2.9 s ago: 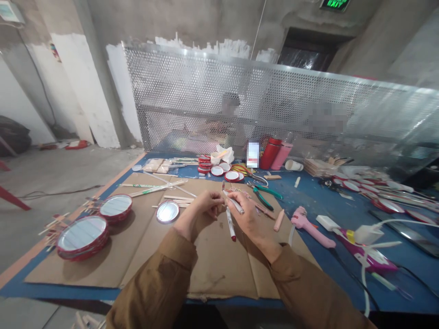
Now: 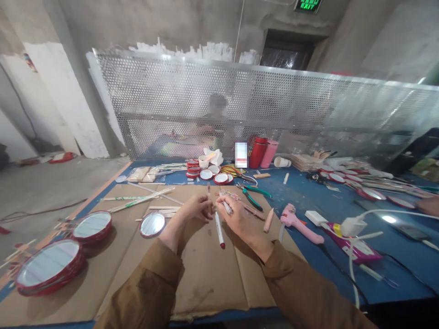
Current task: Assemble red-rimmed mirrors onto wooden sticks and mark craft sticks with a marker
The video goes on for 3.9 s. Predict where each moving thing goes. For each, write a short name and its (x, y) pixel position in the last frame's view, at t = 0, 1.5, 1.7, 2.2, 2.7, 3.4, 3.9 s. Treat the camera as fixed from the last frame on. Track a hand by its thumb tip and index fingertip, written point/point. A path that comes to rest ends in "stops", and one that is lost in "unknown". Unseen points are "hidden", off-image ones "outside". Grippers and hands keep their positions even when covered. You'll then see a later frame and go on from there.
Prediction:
white marker pen: (226, 205) (220, 208) (221, 208) (221, 208) (228, 202) (234, 199) (232, 204)
right hand: (219, 203)/(217, 207) (214, 213)/(209, 209) (215, 213)/(209, 209) (215, 213)/(209, 209) (222, 204)/(218, 202) (226, 196)/(223, 195) (225, 200)/(220, 198)

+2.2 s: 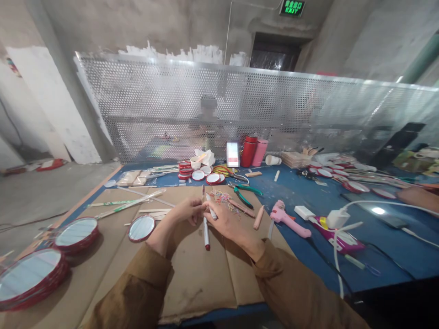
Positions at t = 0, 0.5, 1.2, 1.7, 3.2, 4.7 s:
white marker pen: (211, 208) (218, 202) (224, 198) (222, 203) (213, 206) (259, 202)
right hand: (206, 213)/(199, 210) (212, 204)/(208, 202) (216, 196)/(214, 195) (215, 199)/(210, 198) (208, 203)/(208, 204) (246, 200)/(245, 199)

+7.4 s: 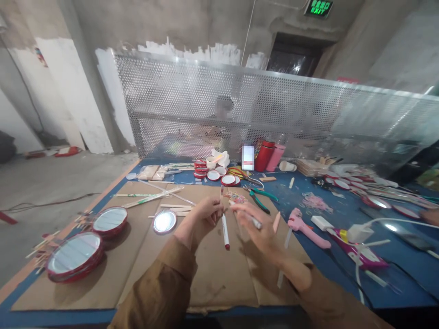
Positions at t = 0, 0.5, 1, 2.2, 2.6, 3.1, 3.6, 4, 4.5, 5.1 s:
white marker pen: (248, 216) (246, 204) (236, 207) stops
right hand: (239, 210)/(231, 210) (238, 200)/(239, 202) (230, 204)/(228, 203) stops

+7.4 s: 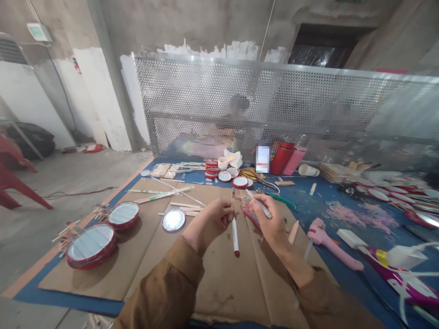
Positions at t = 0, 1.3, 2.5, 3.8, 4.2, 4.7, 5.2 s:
white marker pen: (260, 205) (246, 210) (246, 212) (252, 209) (254, 209) (243, 219) (244, 223)
right hand: (252, 203)/(250, 200) (240, 210)/(237, 205) (239, 211)/(237, 209) (246, 206)/(243, 203) (249, 210)/(246, 206) (244, 224)/(240, 219) (255, 213)/(253, 217)

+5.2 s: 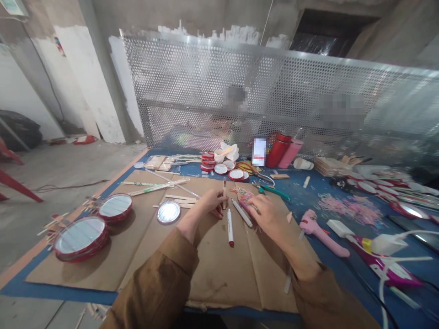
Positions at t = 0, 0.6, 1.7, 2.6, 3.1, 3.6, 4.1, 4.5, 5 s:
thin pinkish wooden stick: hidden (263, 208) (262, 199) (254, 206) (238, 183) (227, 184) (245, 196) (247, 199) (245, 202)
right hand: (250, 205)/(248, 209) (265, 204)/(267, 211) (260, 192)/(259, 189) (250, 197)/(247, 197) (231, 179)/(231, 177) (225, 179)/(222, 177) (252, 191)/(249, 198) (241, 196)/(242, 197) (238, 199)/(236, 199)

